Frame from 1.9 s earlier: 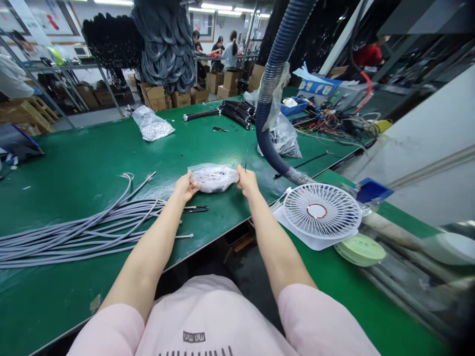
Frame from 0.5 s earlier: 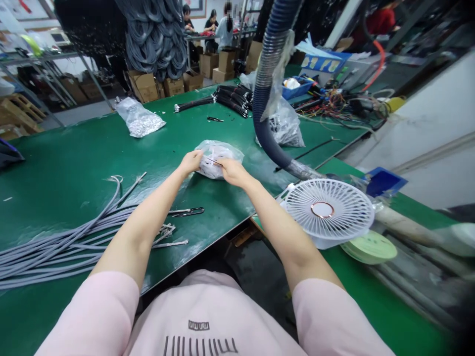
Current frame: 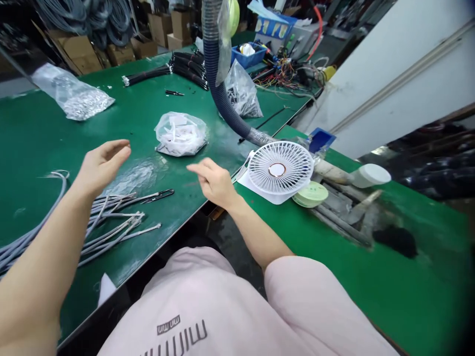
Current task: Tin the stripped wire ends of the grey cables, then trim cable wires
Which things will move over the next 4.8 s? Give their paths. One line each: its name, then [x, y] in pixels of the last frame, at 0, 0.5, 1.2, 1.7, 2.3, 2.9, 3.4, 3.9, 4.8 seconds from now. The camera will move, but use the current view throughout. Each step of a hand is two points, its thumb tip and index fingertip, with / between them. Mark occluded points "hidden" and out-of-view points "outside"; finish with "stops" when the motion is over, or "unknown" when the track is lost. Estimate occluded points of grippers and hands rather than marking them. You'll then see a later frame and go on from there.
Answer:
thin black needle tool: hidden [268, 210] [272, 202] [211, 208] [176, 224] [225, 255] hidden hidden [104, 205]
left hand: [130, 149]/[131, 143] [229, 189]/[228, 184] [244, 168]/[242, 168] [132, 187]/[134, 177] outside/[52, 346] outside [85, 334]/[89, 315] [64, 290]/[69, 276] [67, 199]/[70, 205]
right hand: [204, 172]/[189, 167] [274, 207]/[270, 198] [276, 206]/[271, 201] [220, 210]/[217, 205] [199, 201]/[199, 199] [216, 211]/[215, 208] unknown

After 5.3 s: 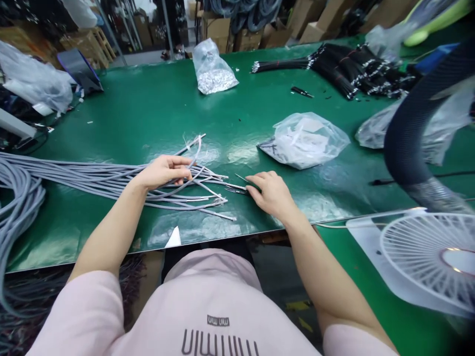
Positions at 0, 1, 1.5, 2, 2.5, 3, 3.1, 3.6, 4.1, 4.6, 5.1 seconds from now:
black thread snips: [237, 189] [223, 191] [226, 220] [235, 213] [232, 210] [227, 223] [228, 224] [225, 201] [224, 210] [221, 185] [224, 185]
grey multi-core cable: [190, 165] [201, 191] [191, 200] [203, 206] [203, 205] [206, 207] [207, 208] [206, 199] [206, 199] [197, 192] [203, 192]
left hand: [193, 172]/[196, 166] [204, 194]/[198, 197] [197, 193]/[193, 194] [210, 205]/[208, 210] [209, 206]/[205, 212] [210, 211]/[202, 216] [210, 214]/[203, 219] [207, 197]/[206, 200] [209, 201]/[206, 208] [196, 195]/[199, 193] [204, 202]/[204, 196]
right hand: [247, 186]/[244, 179] [202, 194]/[206, 191] [208, 221]/[209, 215] [224, 213]/[222, 199] [224, 208]/[222, 196] [229, 214]/[217, 212] [229, 215]/[220, 217] [208, 211]/[209, 216] [226, 204]/[209, 199] [203, 191]/[207, 196] [213, 186]/[215, 191]

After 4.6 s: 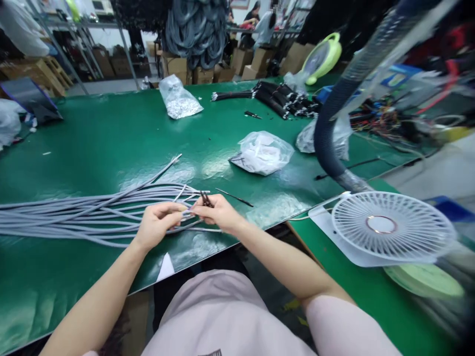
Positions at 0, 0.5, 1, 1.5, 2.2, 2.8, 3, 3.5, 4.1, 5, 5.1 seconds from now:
black thread snips: [206, 201] [209, 201] [213, 208] [214, 199] [220, 196] [205, 216] [216, 194] [204, 208] [192, 204] [185, 204] [186, 204]
grey multi-core cable: [184, 212] [190, 211] [184, 211] [173, 205] [176, 204] stops
left hand: [184, 215]/[187, 213] [193, 220]/[191, 215] [189, 217]/[187, 208] [176, 201]/[176, 203] [170, 197]/[165, 200] [183, 207]/[176, 197] [184, 210]/[181, 197] [183, 206]/[181, 204] [180, 201]/[176, 196] [177, 200]/[175, 193] [180, 201]/[182, 198]
right hand: [190, 209]/[195, 214] [199, 203]/[201, 208] [200, 208]/[202, 216] [199, 201]/[206, 208] [204, 199]/[206, 206] [193, 215]/[199, 224] [195, 202]/[202, 210] [183, 206]/[186, 204] [189, 209]/[186, 198] [184, 209]/[180, 203] [183, 209]/[181, 204]

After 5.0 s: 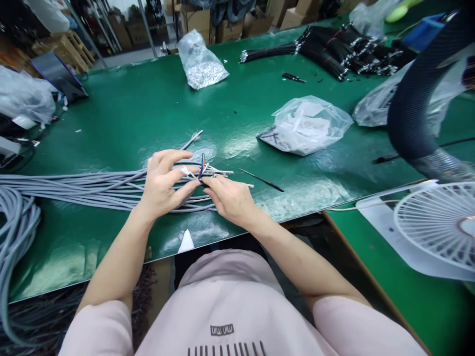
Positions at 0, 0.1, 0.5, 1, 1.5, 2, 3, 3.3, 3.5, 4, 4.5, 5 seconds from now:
black thread snips: [207, 184] [208, 184] [209, 190] [216, 192] [213, 191] [213, 191] [227, 183] [230, 176] [235, 175] [230, 177] [222, 176] [234, 175]
grey multi-core cable: [198, 182] [199, 181] [199, 185] [201, 185] [201, 187] [200, 191] [206, 191] [202, 195] [207, 192] [205, 192] [196, 189] [193, 183]
left hand: [198, 180]/[197, 171] [201, 181]/[204, 177] [202, 180]/[204, 180] [203, 179]/[205, 179] [205, 181]/[206, 179] [212, 191]/[214, 192] [209, 196]/[206, 186] [199, 193]/[195, 185] [184, 180]/[178, 171] [209, 196]/[204, 190] [203, 189]/[194, 188] [197, 181]/[192, 180]
right hand: [205, 190]/[201, 183] [205, 190]/[202, 184] [207, 193]/[201, 190] [212, 197]/[206, 189] [208, 196]/[204, 193] [210, 192]/[202, 189] [210, 187]/[214, 190] [210, 179]/[221, 187] [213, 179]/[224, 187] [210, 180]/[217, 189] [202, 183]/[204, 185] [209, 179]/[206, 177]

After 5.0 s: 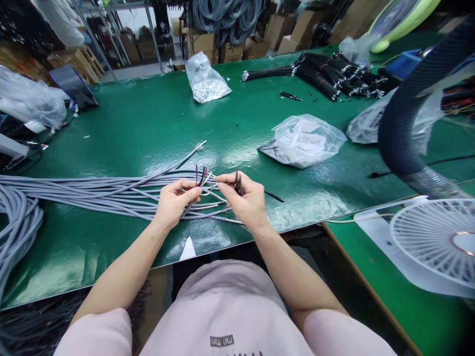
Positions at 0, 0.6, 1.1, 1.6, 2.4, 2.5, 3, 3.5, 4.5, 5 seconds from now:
black thread snips: [237, 184] [222, 178] [220, 177] [220, 177] [222, 180] [222, 180] [220, 183] [221, 194] [215, 215] [208, 219]
grey multi-core cable: [198, 190] [200, 189] [200, 190] [199, 189] [197, 198] [197, 198] [198, 206] [199, 214] [190, 217] [192, 221]
left hand: [203, 189]/[197, 187] [203, 190]/[199, 189] [202, 188]/[198, 190] [199, 187]/[193, 189] [197, 191]/[195, 191] [197, 192]/[195, 192] [184, 204]/[195, 203] [205, 218]/[201, 209] [199, 221]/[206, 205] [200, 233]/[208, 206]
right hand: [214, 187]/[211, 185] [202, 183]/[207, 187] [203, 183]/[206, 187] [201, 183]/[204, 186] [202, 184]/[206, 189] [202, 184]/[206, 189] [200, 190]/[203, 195] [202, 203]/[208, 207] [208, 219]/[205, 214] [203, 226]/[198, 221]

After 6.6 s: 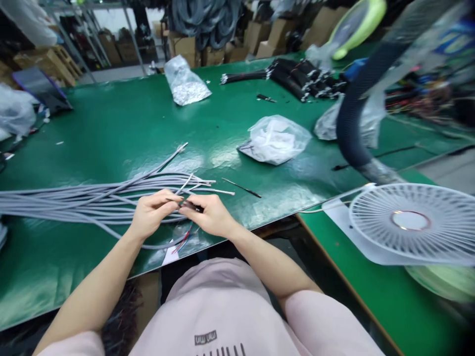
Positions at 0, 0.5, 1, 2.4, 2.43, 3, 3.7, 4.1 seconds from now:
black thread snips: [193, 206] [308, 134] hidden [249, 172] [249, 172] [248, 174] [244, 173] [239, 172]
grey multi-core cable: [176, 238] [172, 241] [173, 239] [169, 201] [169, 202] [98, 104] [175, 159] [175, 159]
grey multi-core cable: [171, 158] [171, 158] [171, 158] [171, 158] [171, 158] [171, 158] [168, 147] [135, 109]
left hand: [177, 201]/[182, 197] [178, 238]/[175, 239] [179, 238]/[176, 239] [170, 205]/[169, 204] [170, 205]/[169, 204] [114, 118]/[115, 118] [169, 151]/[165, 150] [139, 110]/[146, 112]
right hand: [185, 207]/[192, 213] [296, 125]/[295, 125] unknown

